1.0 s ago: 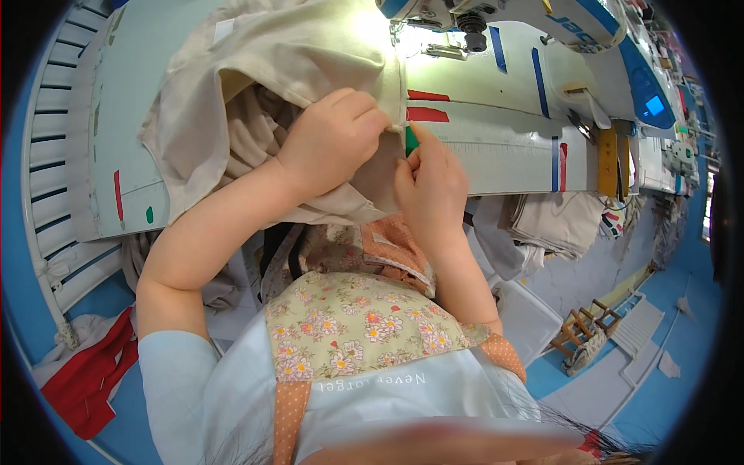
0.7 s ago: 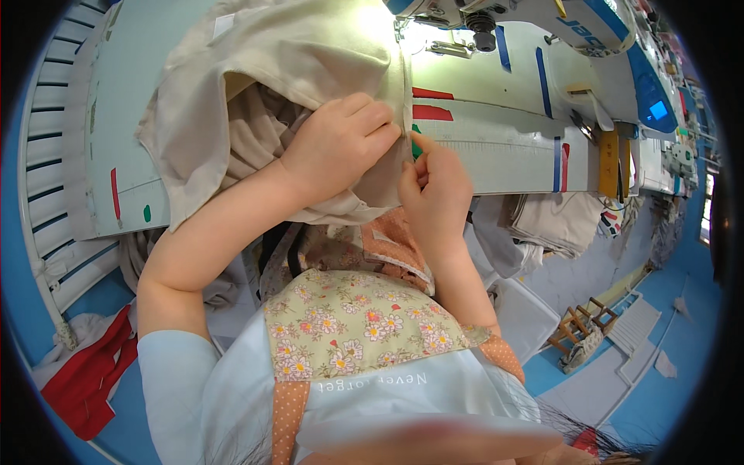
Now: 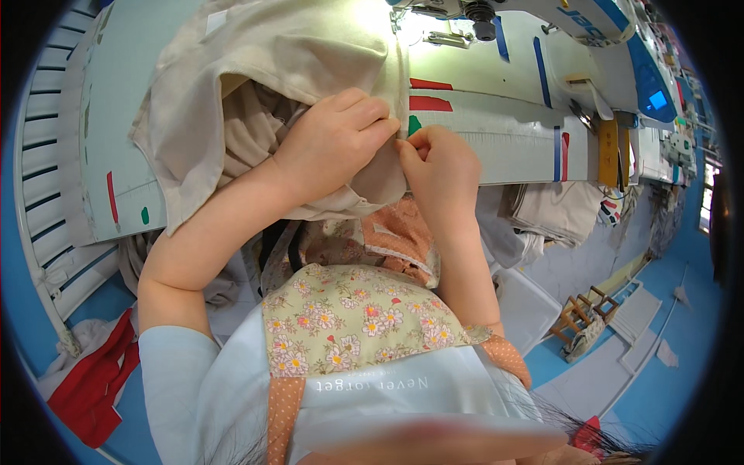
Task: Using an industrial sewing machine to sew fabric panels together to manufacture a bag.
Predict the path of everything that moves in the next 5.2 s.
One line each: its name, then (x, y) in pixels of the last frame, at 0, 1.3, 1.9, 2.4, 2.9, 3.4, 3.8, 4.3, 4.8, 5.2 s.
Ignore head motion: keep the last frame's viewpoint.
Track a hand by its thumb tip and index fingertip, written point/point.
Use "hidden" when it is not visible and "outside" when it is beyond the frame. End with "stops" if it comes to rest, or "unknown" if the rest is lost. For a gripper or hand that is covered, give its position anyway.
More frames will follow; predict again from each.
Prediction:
beige fabric piece: (277, 81) (275, 81) (274, 76) (277, 73) (277, 87) (275, 90) (276, 90) (277, 83) (274, 65) (270, 63)
left hand: (368, 141)/(393, 125) (361, 164)/(374, 145) (357, 132)/(379, 104) (361, 80)/(377, 56) (361, 136)/(384, 112) (363, 150)/(388, 125) (361, 152)/(389, 125) (369, 138)/(397, 112) (372, 117)/(397, 91) (369, 119)/(393, 92)
right hand: (400, 147)/(412, 148) (403, 166)/(393, 135) (398, 154)/(394, 138) (405, 152)/(397, 135) (399, 161)/(396, 142) (399, 165)/(395, 146) (401, 165)/(399, 150) (407, 154)/(404, 136) (411, 133)/(406, 112) (412, 125)/(401, 107)

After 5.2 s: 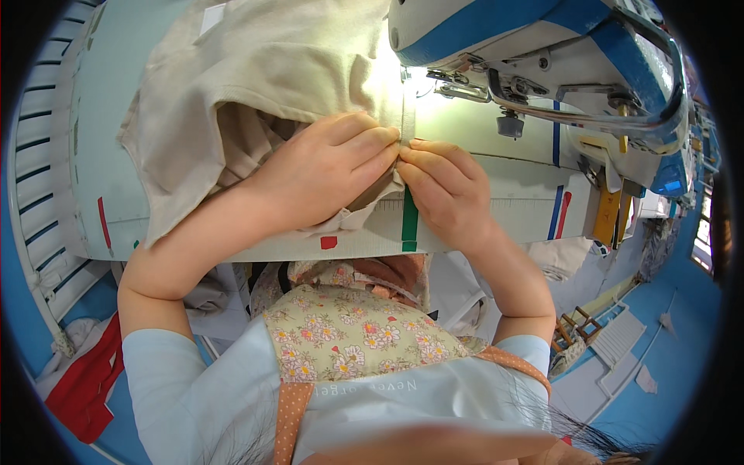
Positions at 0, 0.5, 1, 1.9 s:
beige fabric piece: (263, 102) (265, 100) (262, 83) (262, 48)
left hand: (366, 174)/(394, 147) (366, 173)/(402, 145) (366, 158)/(402, 130) (367, 116)/(406, 95)
right hand: (411, 180)/(402, 164) (407, 189)/(404, 176) (409, 178)/(403, 159) (417, 145)/(403, 124)

